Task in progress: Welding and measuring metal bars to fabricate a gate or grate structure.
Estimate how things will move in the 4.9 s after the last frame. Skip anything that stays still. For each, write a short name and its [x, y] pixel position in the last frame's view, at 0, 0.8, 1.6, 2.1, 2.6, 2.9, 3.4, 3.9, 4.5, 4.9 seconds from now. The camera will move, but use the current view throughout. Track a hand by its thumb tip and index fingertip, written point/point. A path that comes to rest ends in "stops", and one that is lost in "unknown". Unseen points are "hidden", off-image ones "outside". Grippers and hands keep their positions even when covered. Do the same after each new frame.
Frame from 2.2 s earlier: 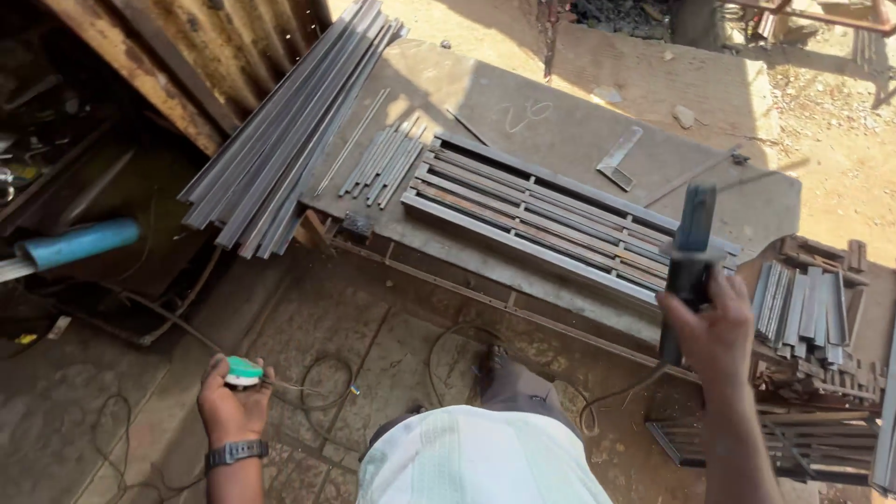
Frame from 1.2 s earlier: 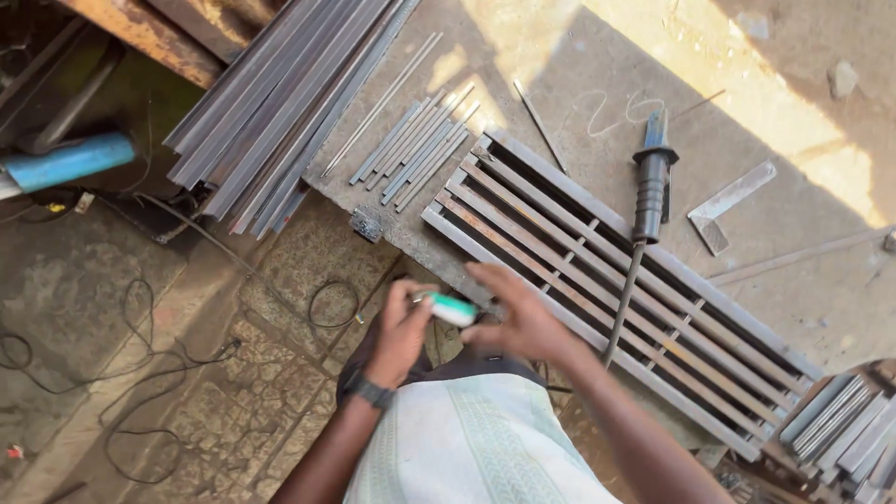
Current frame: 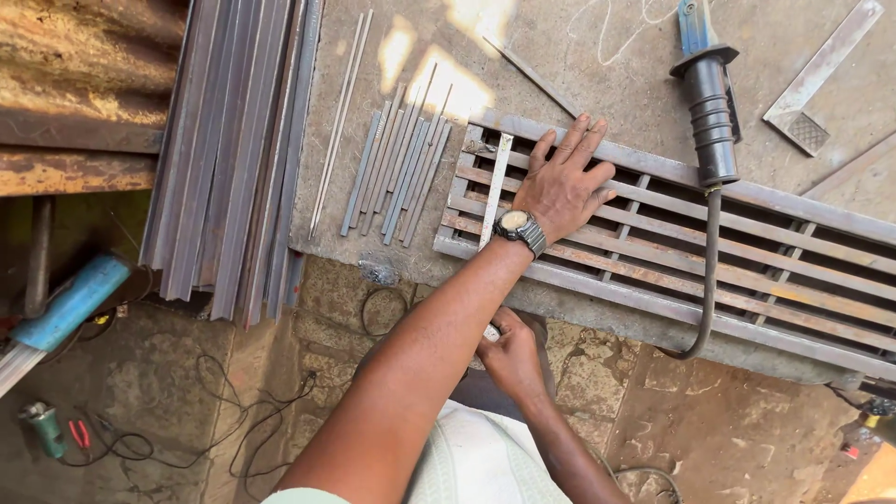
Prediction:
green and white tape measure: [491, 333] [485, 333] hidden hidden hidden hidden hidden hidden [463, 366] [464, 366]
left hand: [609, 196]/[608, 173] [610, 194]/[596, 178] [616, 186]/[597, 185] [614, 186]/[597, 183] [613, 188]/[598, 181] [613, 188]/[598, 183] [607, 199]/[591, 184] [601, 211]/[597, 156] [576, 240]/[567, 221] [569, 225]/[568, 217]
right hand: [470, 335]/[474, 310] [460, 333]/[464, 307] [448, 363]/[455, 343] [449, 359]/[458, 342] [444, 376]/[452, 357] [447, 376]/[455, 357] [449, 368]/[450, 349] [450, 367]/[451, 345] stops

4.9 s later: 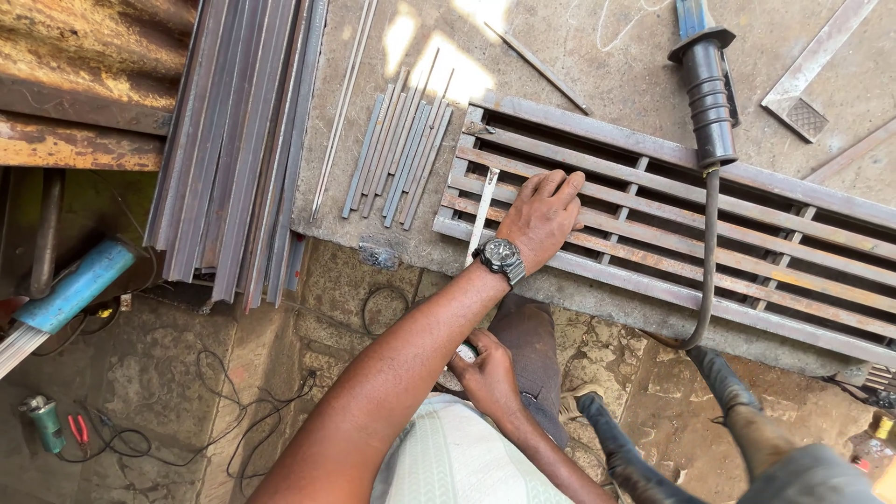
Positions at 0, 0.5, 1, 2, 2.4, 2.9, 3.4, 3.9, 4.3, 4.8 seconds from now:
black and blue welding electrode holder: [706, 78] [706, 78] [706, 78] [706, 78] [706, 78] [706, 78] [706, 78] [706, 78] [706, 78] [733, 76]
green and white tape measure: [463, 356] [467, 357] hidden hidden hidden hidden hidden [640, 274] [607, 87] [627, 117]
left hand: [569, 215]/[568, 207] [576, 215]/[569, 204] [574, 203]/[576, 188] [571, 213]/[565, 172] [571, 207]/[567, 174] [567, 199]/[566, 175] [565, 194]/[569, 176] [571, 180]/[580, 163] [582, 194]/[579, 160] [585, 208]/[578, 166]
right hand: [448, 353]/[453, 332] [447, 354]/[453, 330] [450, 356]/[456, 338] [475, 312]/[482, 305] [474, 312]/[480, 305] [474, 310]/[480, 301] [472, 339]/[466, 324] [678, 235]/[661, 216] [622, 44]/[630, 7] [693, 89]/[733, 41]

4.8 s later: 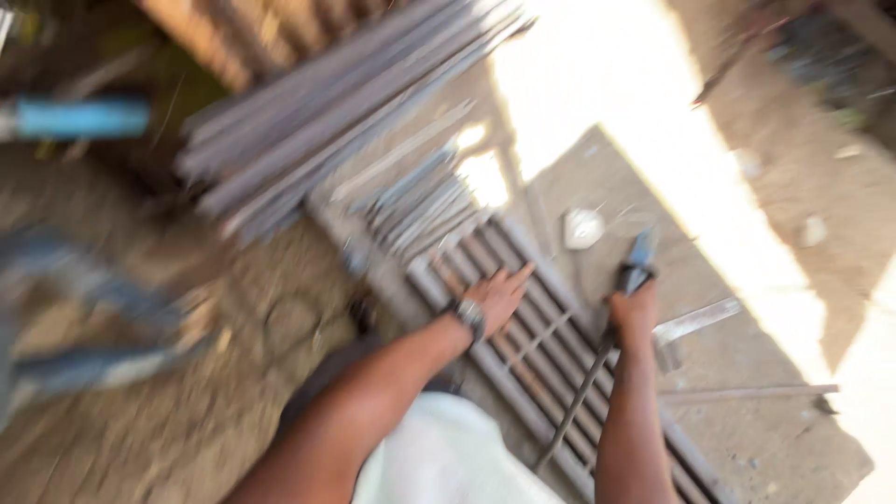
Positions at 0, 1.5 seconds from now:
black and blue welding electrode holder: [631, 284] [520, 298]
left hand: [503, 325]/[515, 293] [472, 345]/[483, 308]
right hand: [607, 295]/[641, 282] [491, 319]/[524, 267]

